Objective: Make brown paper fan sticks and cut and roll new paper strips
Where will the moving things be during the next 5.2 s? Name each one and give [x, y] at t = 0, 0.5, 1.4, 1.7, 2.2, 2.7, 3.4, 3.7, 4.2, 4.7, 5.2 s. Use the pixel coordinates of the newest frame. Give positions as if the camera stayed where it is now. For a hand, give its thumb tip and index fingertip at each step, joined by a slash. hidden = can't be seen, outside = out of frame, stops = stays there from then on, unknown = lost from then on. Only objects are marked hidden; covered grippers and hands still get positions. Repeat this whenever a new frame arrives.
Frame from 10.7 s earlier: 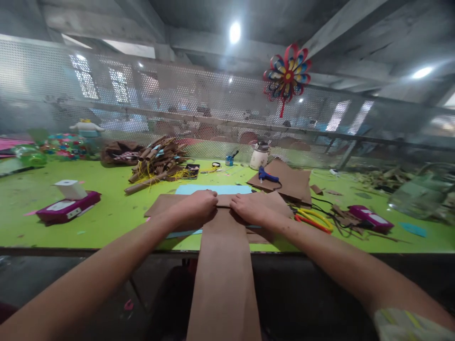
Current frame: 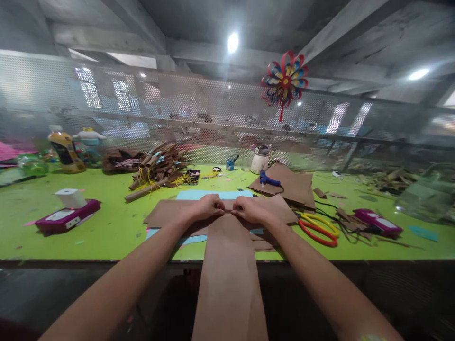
long brown paper strip with pleated end: [230, 270] [230, 272] [240, 261] [247, 262] [237, 265] [242, 264] [240, 262] [233, 264] [221, 262] stops
left hand: [222, 212]/[224, 212] [220, 213]/[221, 215] [223, 204]/[214, 211] [228, 207]/[218, 213] [230, 209]/[225, 214] [231, 208]/[228, 212] [227, 208]/[220, 215] [224, 210]/[216, 214] [224, 206]/[213, 212] [220, 206]/[216, 211] [219, 209]/[216, 210]
right hand: [234, 212]/[234, 214] [243, 215]/[241, 218] [240, 207]/[240, 208] [242, 207]/[239, 207] [233, 205]/[239, 214] [234, 208]/[237, 209] [236, 203]/[241, 208] [233, 208]/[234, 213] [233, 207]/[243, 213] [237, 208]/[246, 213] [237, 207]/[245, 214]

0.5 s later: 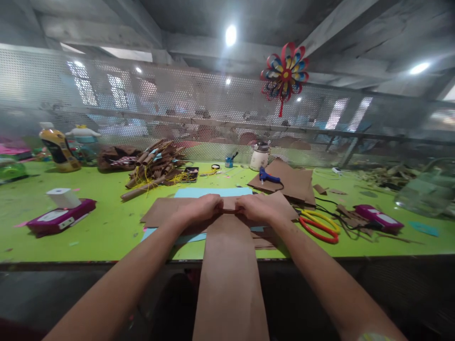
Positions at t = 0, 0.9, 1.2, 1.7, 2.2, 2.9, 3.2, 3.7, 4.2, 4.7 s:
long brown paper strip with pleated end: [230, 270] [240, 259] [247, 260] [237, 263] [242, 262] [240, 260] [233, 262] [220, 261] stops
left hand: [219, 211]/[220, 213] [222, 202]/[213, 209] [227, 205]/[217, 211] [229, 207]/[224, 212] [230, 206]/[227, 210] [226, 206]/[219, 213] [223, 207]/[215, 212] [223, 204]/[212, 210] [219, 204]/[215, 209] [218, 207]/[215, 208]
right hand: [242, 212]/[240, 215] [240, 204]/[239, 206] [241, 204]/[239, 205] [232, 202]/[238, 212] [233, 206]/[236, 206] [235, 200]/[240, 205] [232, 206]/[233, 211] [232, 204]/[243, 211] [236, 205]/[245, 211] [236, 204]/[245, 211]

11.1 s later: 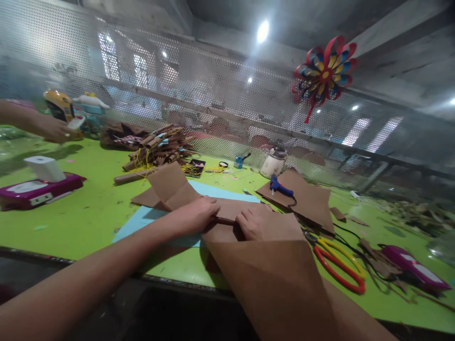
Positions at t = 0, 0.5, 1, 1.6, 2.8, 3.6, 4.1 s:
long brown paper strip with pleated end: [267, 277] [221, 281] [211, 286] [209, 288] [218, 270] [224, 274] [230, 275]
left hand: [216, 219]/[213, 219] [209, 218]/[211, 222] [219, 210]/[212, 220] [222, 218]/[212, 223] [222, 218]/[216, 224] [220, 216]/[207, 222] [217, 216]/[209, 221]
right hand: [241, 221]/[239, 225] [243, 229]/[240, 233] [243, 228]/[238, 230] [237, 224]/[238, 226] [223, 219]/[219, 222] [233, 216]/[241, 225] [236, 212]/[241, 215]

